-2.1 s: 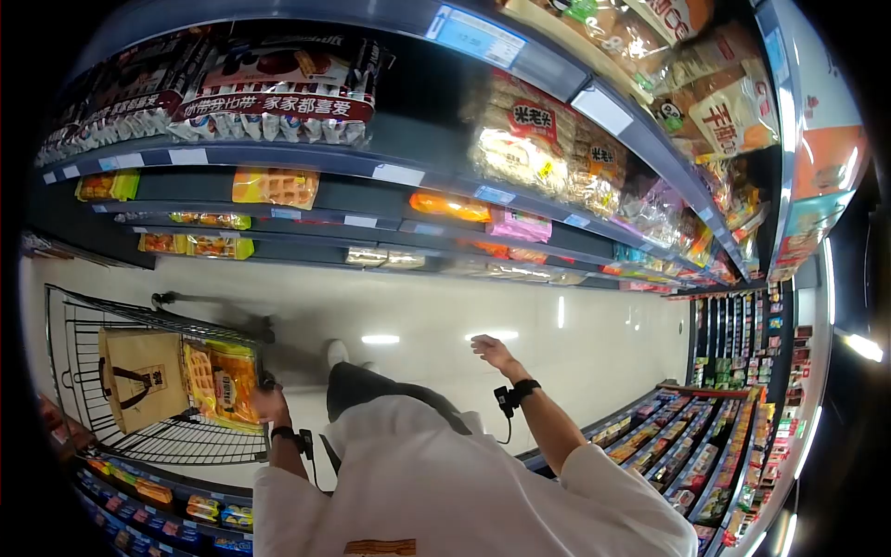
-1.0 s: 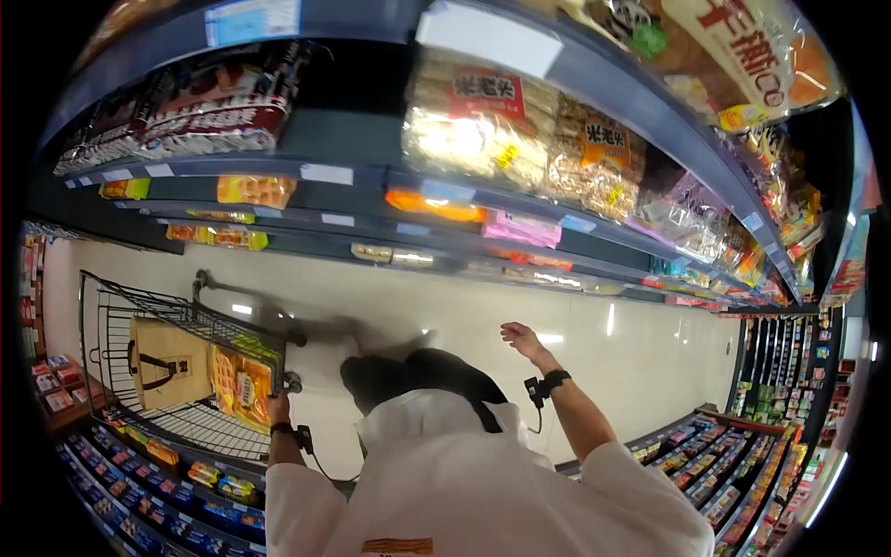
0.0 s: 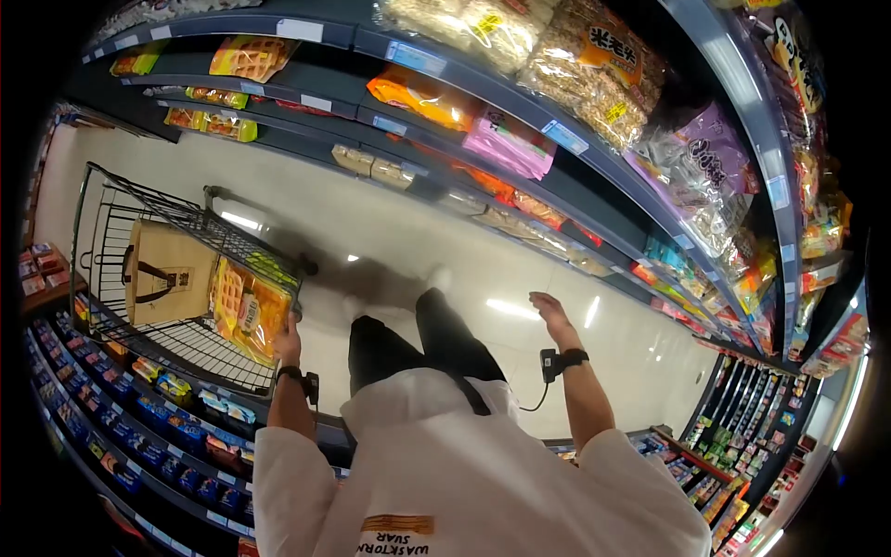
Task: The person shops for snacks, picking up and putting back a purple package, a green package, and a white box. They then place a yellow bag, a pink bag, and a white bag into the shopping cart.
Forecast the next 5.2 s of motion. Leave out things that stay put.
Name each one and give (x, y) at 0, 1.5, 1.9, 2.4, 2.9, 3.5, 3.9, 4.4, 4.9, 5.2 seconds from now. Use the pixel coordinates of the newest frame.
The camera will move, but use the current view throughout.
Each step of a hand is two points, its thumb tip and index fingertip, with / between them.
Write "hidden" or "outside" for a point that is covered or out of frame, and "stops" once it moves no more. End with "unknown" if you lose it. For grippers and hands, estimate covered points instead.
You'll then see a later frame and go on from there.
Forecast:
metal shopping cart: (187, 283) (195, 309) (195, 309) (195, 309) (195, 309) (195, 309) (195, 309) (195, 309) (185, 312) (181, 305)
pink Swiss roll bag: (510, 145) (530, 177) (515, 251) (398, 344) (335, 391) (252, 356) (262, 340) (274, 321) (275, 321) (284, 297)
left hand: (292, 314)/(283, 314) (515, 173)/(507, 157) (503, 301)/(482, 276) (412, 469)/(356, 461) (321, 457)/(306, 442) (245, 414)/(234, 405) (256, 380)/(248, 374) (257, 353)/(252, 349) (274, 362)/(269, 354) (296, 397)/(291, 387)
right hand: (534, 301)/(530, 294) (559, 205)/(561, 196) (559, 294)/(547, 274) (510, 414)/(507, 352) (347, 435)/(341, 409) (252, 362)/(243, 349) (248, 345)/(241, 332) (254, 330)/(256, 308) (297, 352)/(290, 340) (320, 346)/(303, 336)

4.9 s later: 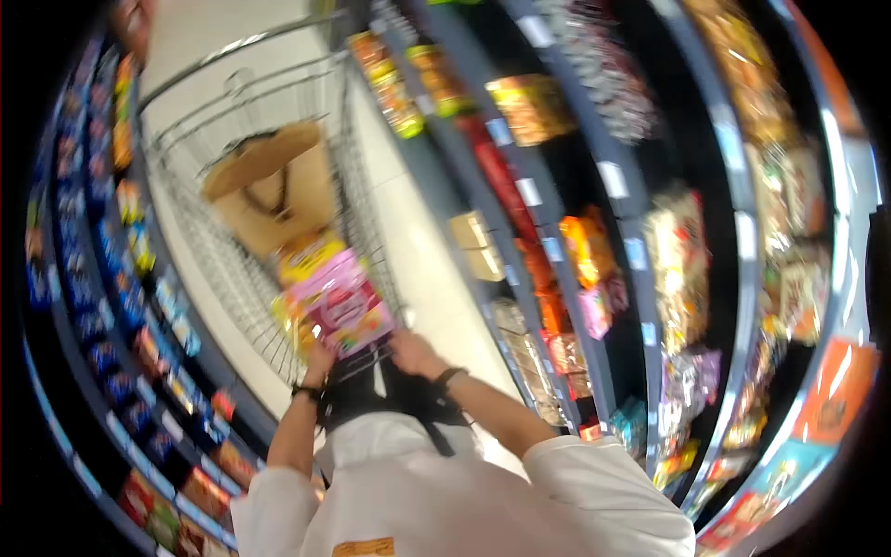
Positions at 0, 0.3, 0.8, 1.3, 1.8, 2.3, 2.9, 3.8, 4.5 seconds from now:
metal shopping cart: (285, 223) (293, 215) (299, 211) (333, 215) (342, 210) (337, 198) stops
pink Swiss roll bag: (343, 304) (412, 301) stops
left hand: (340, 343)/(333, 331) (340, 387)/(337, 375) (348, 387)/(342, 379) (375, 393)/(374, 384) (399, 386)/(397, 378) (486, 353)/(481, 344) (658, 312)/(657, 304) (682, 222)/(676, 208) (694, 224)/(681, 208)
right hand: (395, 355)/(389, 341) (413, 363)/(401, 344) (424, 347)/(417, 329) (468, 374)/(470, 351) (513, 441)/(516, 432) (597, 427)/(601, 416) (670, 376)/(674, 364) (688, 297)/(696, 289) (695, 305)/(707, 293)

